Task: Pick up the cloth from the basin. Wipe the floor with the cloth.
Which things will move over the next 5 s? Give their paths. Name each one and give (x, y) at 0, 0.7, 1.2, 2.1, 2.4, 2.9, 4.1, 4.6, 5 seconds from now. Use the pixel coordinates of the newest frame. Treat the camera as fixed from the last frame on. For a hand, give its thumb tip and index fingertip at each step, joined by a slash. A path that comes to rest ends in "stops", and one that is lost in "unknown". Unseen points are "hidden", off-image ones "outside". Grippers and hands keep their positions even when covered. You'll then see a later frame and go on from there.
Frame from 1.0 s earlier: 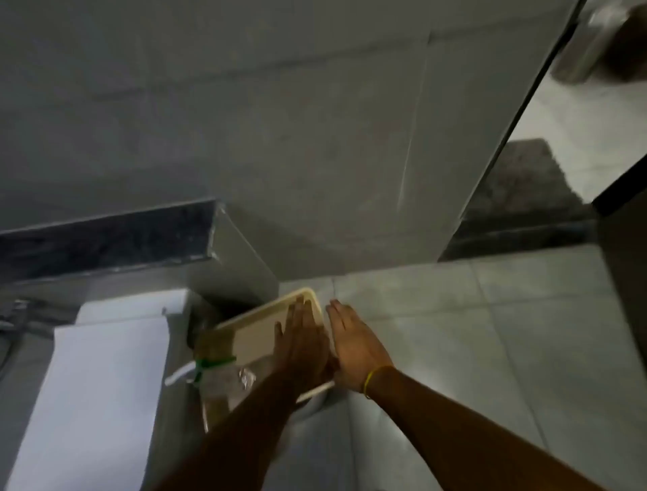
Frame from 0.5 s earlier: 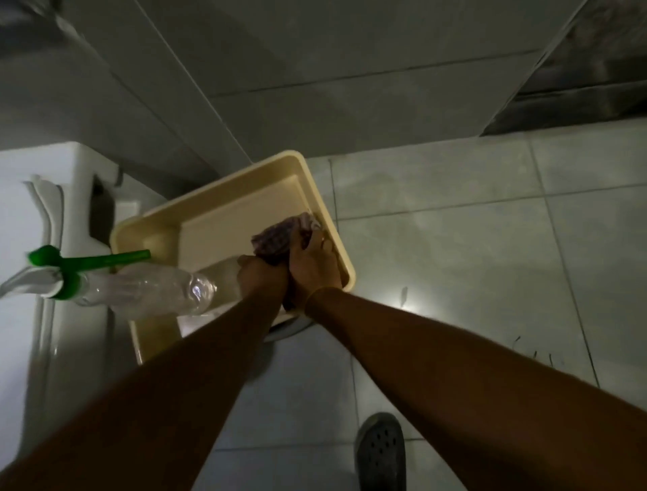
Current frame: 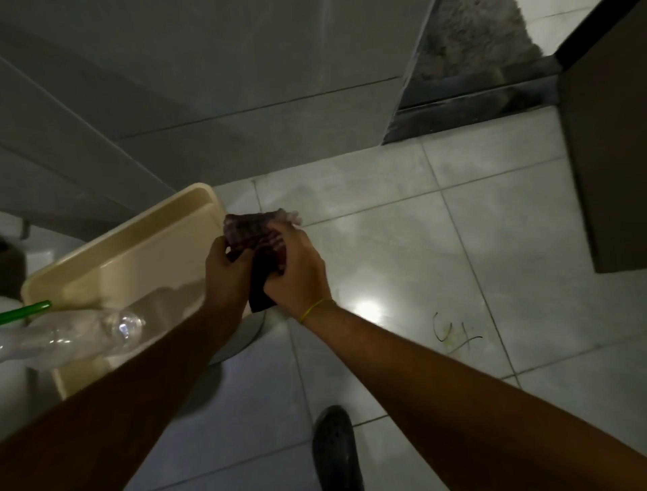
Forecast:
red checkered cloth: (260, 248) (441, 371) (437, 326) (471, 359) (440, 380) (475, 331) (477, 369) (433, 361) (463, 376)
left hand: (250, 256)/(248, 242) (425, 378)/(421, 366) (414, 402)/(403, 372) (415, 401)/(403, 372) (415, 400)/(407, 371) (416, 401)/(404, 371) (415, 399)/(404, 370) (411, 399)/(402, 371) (456, 387)/(446, 378)
right hand: (265, 273)/(268, 228) (445, 386)/(458, 359) (415, 329)/(431, 308) (447, 372)/(467, 355) (419, 392)/(435, 370) (444, 339)/(466, 324) (459, 377)/(473, 352) (420, 383)/(430, 357) (455, 389)/(481, 387)

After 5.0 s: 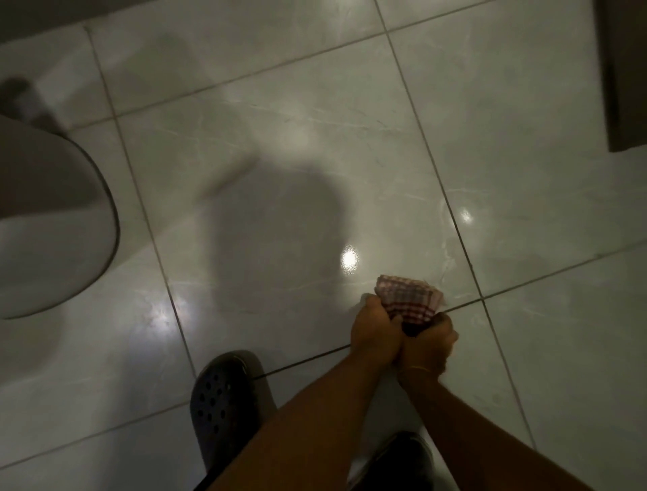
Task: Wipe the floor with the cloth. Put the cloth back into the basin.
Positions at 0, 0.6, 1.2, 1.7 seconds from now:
red checkered cloth: (407, 304) (296, 228) outside outside
left hand: (394, 319)/(383, 308) (266, 214)/(271, 203) outside outside
right hand: (396, 321)/(433, 317) (313, 228)/(334, 172) outside outside

